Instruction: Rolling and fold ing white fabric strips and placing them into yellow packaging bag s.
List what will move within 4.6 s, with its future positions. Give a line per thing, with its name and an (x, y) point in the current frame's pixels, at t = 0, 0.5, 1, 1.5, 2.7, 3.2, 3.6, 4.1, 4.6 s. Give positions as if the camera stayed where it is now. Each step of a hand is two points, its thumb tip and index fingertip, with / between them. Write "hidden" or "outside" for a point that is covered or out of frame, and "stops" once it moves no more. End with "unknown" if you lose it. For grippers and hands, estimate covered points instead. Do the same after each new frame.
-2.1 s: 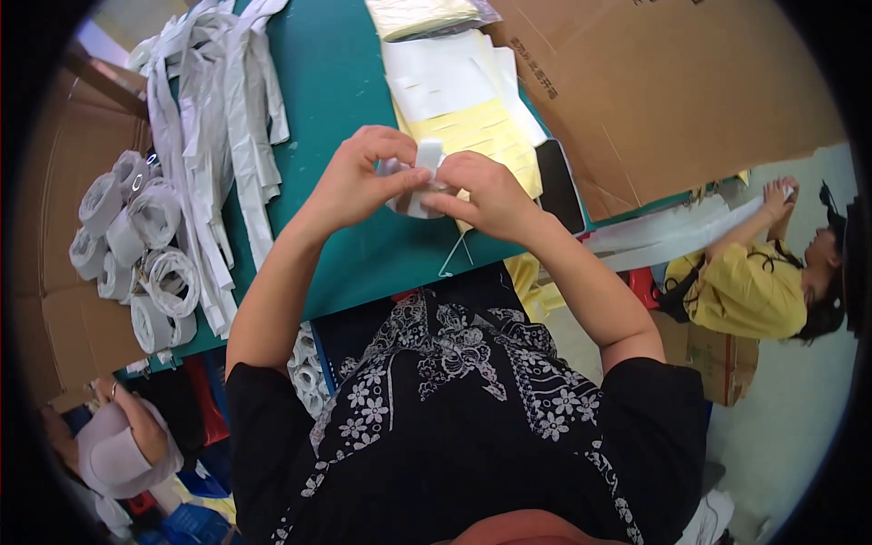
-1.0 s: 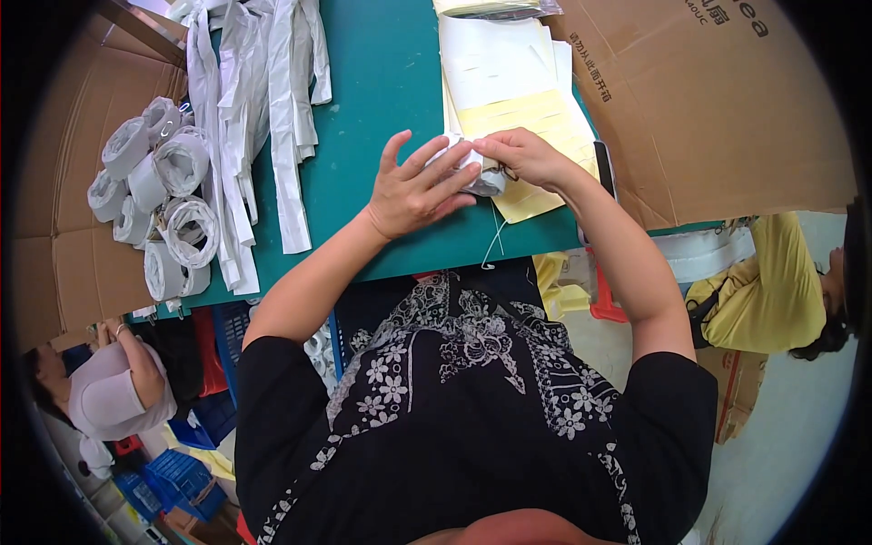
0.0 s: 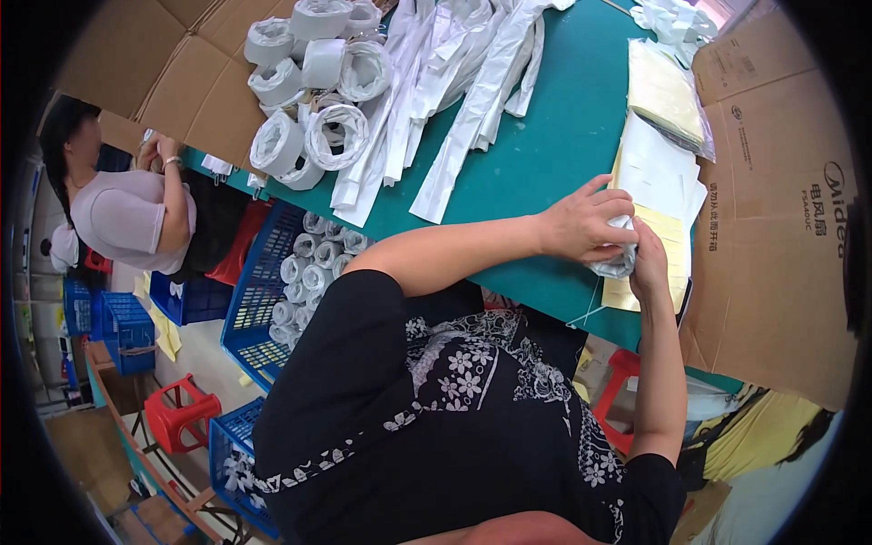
rolled white strap: (614, 249) (266, 100) (280, 121) stops
white wrapped strap with metal clasp: (484, 95) (484, 95) (484, 95) (484, 89) (570, 162) (551, 157) (546, 161) (551, 171) (544, 177)
left hand: (612, 248)/(632, 237) (246, 92)/(238, 83) (257, 87)/(250, 91) (463, 150)/(456, 135) (528, 261)/(553, 259) (501, 236)/(491, 223) (500, 270)/(527, 266) (494, 277)/(523, 274) (500, 278)/(521, 278)
right hand: (635, 220)/(617, 217) (556, 218)/(549, 207) (510, 82)/(521, 92) (496, 113)/(506, 139) (571, 166)/(560, 161) (564, 161)/(532, 163) (533, 162)/(523, 167) (535, 185)/(524, 177) (541, 162)/(525, 158)

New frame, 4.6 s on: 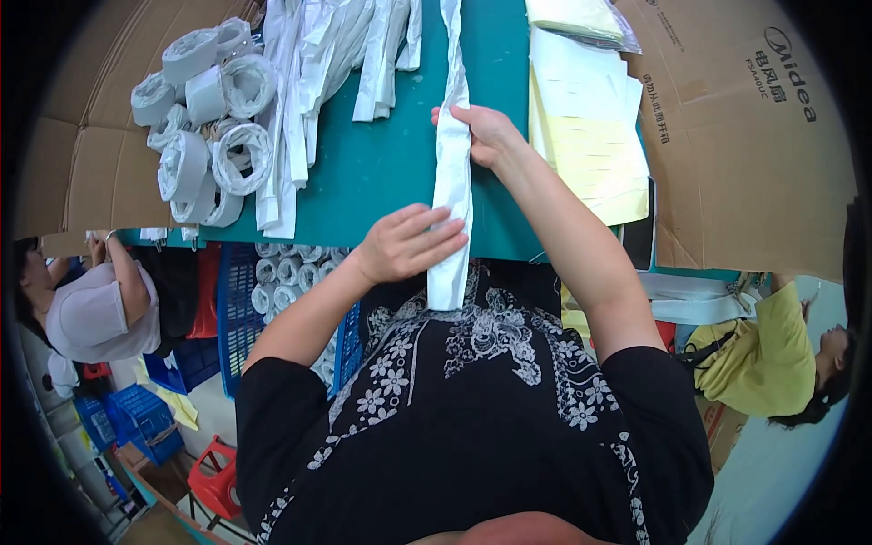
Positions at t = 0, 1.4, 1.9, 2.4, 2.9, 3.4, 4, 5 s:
white wrapped strap with metal clasp: (454, 120) (462, 80) (476, 107) (471, 144) (461, 190) (484, 191) (472, 187) (473, 207)
left hand: (440, 239)/(460, 232) (427, 170)/(443, 159) (471, 185)/(484, 169) (457, 187)/(466, 195) (462, 162)/(476, 174) (466, 220)/(474, 196) (465, 157)/(471, 175) (474, 188)/(477, 203)
right hand: (450, 106)/(433, 108) outside (482, 102)/(471, 112) (479, 125)/(469, 129) (484, 200)/(475, 194) (488, 189)/(470, 192) (483, 174)/(472, 176) (478, 205)/(469, 167)

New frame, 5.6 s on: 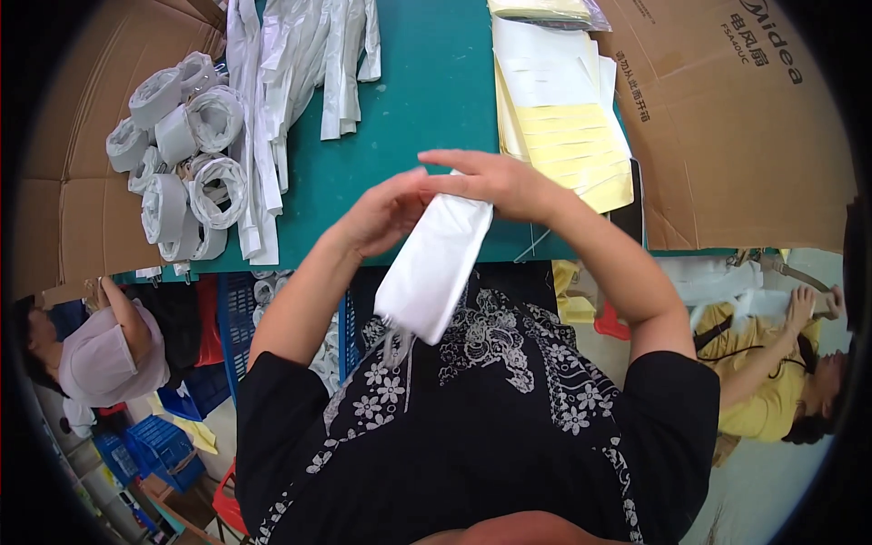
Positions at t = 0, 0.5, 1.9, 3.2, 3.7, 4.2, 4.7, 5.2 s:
white wrapped strap with metal clasp: (439, 252) (458, 161) (616, 117) (608, 111) (566, 90) (474, 99) (501, 98) (440, 116)
white adhesive label strip: hidden hidden hidden (507, 38) (427, 28) (440, 145) (449, 122) hidden
yellow label backing sheet: (572, 147) (572, 147) (551, 161) (570, 131) stops
left hand: (430, 183)/(457, 193) (458, 135)/(463, 128) (566, 122)/(547, 101) (488, 13)/(508, 37) (377, 26)/(402, 48) (467, 134)/(433, 151) (454, 134)/(420, 118) (455, 184)/(442, 135)
right hand: (460, 203)/(427, 180) (466, 200)/(476, 154) (637, 138)/(623, 118) (617, 125)/(608, 110) (564, 101)/(558, 96) (501, 122)/(491, 116) (474, 145)/(484, 123) (479, 176)/(446, 142)

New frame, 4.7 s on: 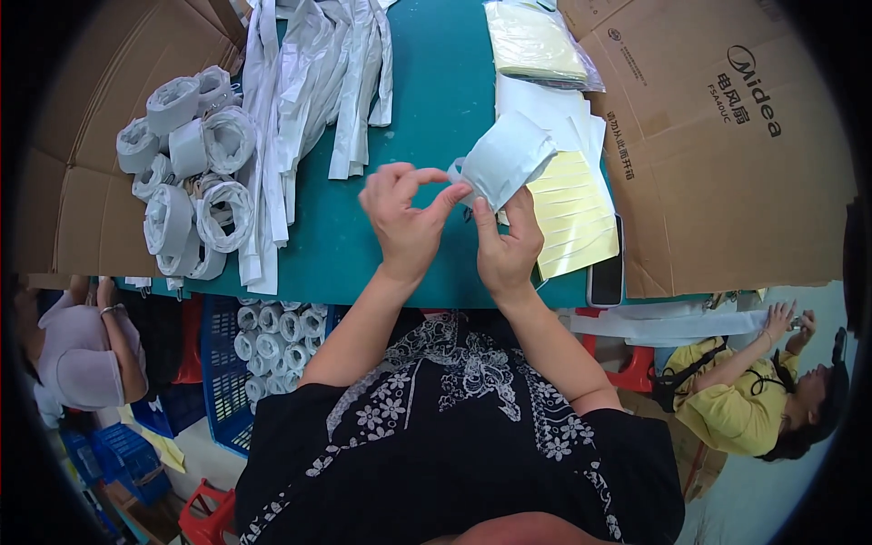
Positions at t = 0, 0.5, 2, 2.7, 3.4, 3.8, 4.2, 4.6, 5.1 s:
white wrapped strap with metal clasp: (505, 159) (449, 173) (422, 222) (471, 191) (449, 292) (450, 275) (462, 200) (441, 239) (450, 229)
white adhesive label strip: (456, 177) hidden hidden (463, 203) (448, 283) (465, 248) (486, 234) (476, 260) (464, 242)
left hand: (460, 189)/(431, 172) (459, 236)/(450, 189) (344, 162)/(437, 170) (421, 244)/(436, 211) (446, 253)/(455, 264) (452, 270)/(458, 254) (457, 265)/(468, 250) (445, 279)/(459, 269) (430, 281)/(449, 245)
right hand: (479, 202)/(488, 181) (482, 231)/(458, 199) (463, 270)/(455, 246) (530, 182)/(489, 180) (499, 323)/(485, 293) (488, 300)/(480, 269) (490, 232)/(482, 221) (482, 258)/(465, 250) (462, 230)/(456, 245)

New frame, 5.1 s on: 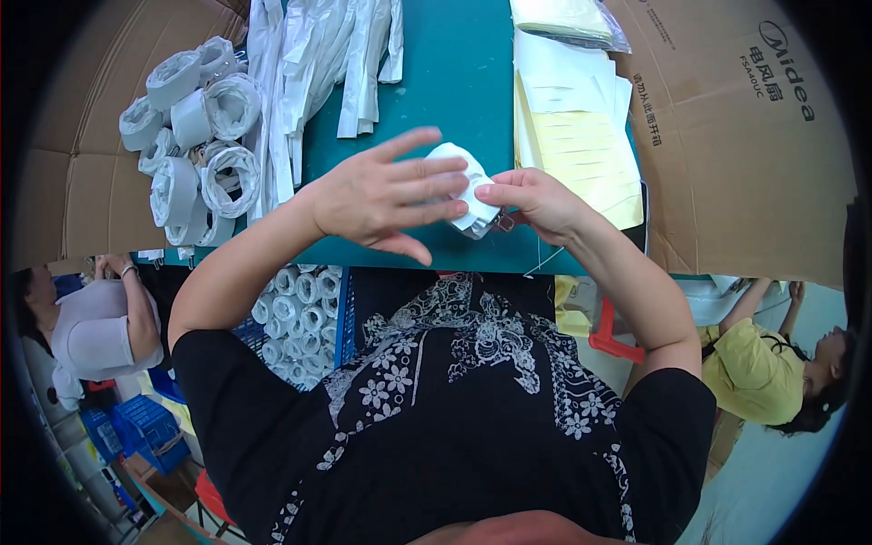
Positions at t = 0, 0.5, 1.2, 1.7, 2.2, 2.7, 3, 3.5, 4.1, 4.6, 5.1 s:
white wrapped strap with metal clasp: (463, 188) (444, 200) (171, 144) (154, 146) stops
white wrapped strap with metal clasp: hidden (372, 23) (379, 10) (411, 2) (477, 88) (466, 124) (457, 139) (448, 165) (450, 179) (460, 204) (444, 154)
left hand: (437, 243)/(459, 205) (432, 222)/(427, 221) (145, 141)/(137, 130) (382, 128)/(381, 110) (500, 221)/(513, 202) (449, 246)/(469, 230) (454, 264)/(481, 259) (452, 197)/(461, 203) (416, 171)/(447, 170) (463, 248)/(464, 233) (444, 198)/(441, 171)
right hand: (474, 190)/(468, 205) (447, 206)/(440, 223) (387, 61)/(402, 81) (423, 39)/(439, 42) (498, 115)/(478, 128) (473, 130)/(457, 133) (462, 122)/(449, 129) (463, 145)/(450, 129) (465, 180)/(461, 171) (472, 169)/(444, 158) (453, 166)/(441, 174)

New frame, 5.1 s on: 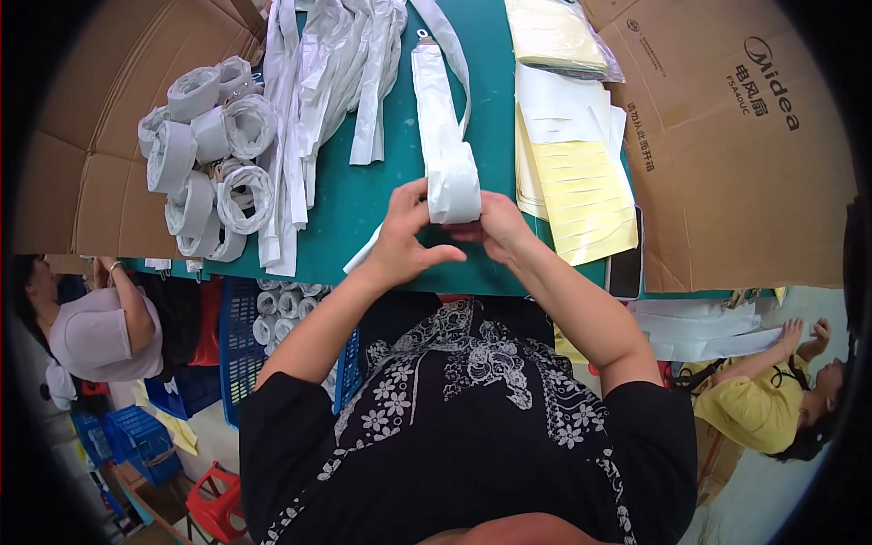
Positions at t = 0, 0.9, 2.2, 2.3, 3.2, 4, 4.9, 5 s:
white wrapped strap with metal clasp: (452, 180) (470, 203) (498, 189) (499, 182) (557, 205) (621, 152) (525, 155) (523, 155)
white adhesive label strip: hidden hidden hidden hidden hidden (549, 134) (499, 183) (497, 183)
yellow label backing sheet: (582, 188) (582, 188) (582, 188) (582, 188) (582, 188) (553, 196) (597, 179) (597, 179)
left hand: (450, 223)/(448, 197) (465, 223)/(477, 220) (525, 189)/(517, 159) (523, 182)/(511, 153) (559, 134)/(566, 159) (570, 129)/(564, 127) (525, 186)/(497, 200) (523, 187)/(495, 202)
right hand: (459, 193)/(446, 200) (473, 199)/(465, 157) (527, 162)/(520, 135) (524, 195)/(528, 155) (579, 223)/(559, 205) (627, 166)/(621, 154) (537, 186)/(540, 154) (536, 187)/(540, 154)

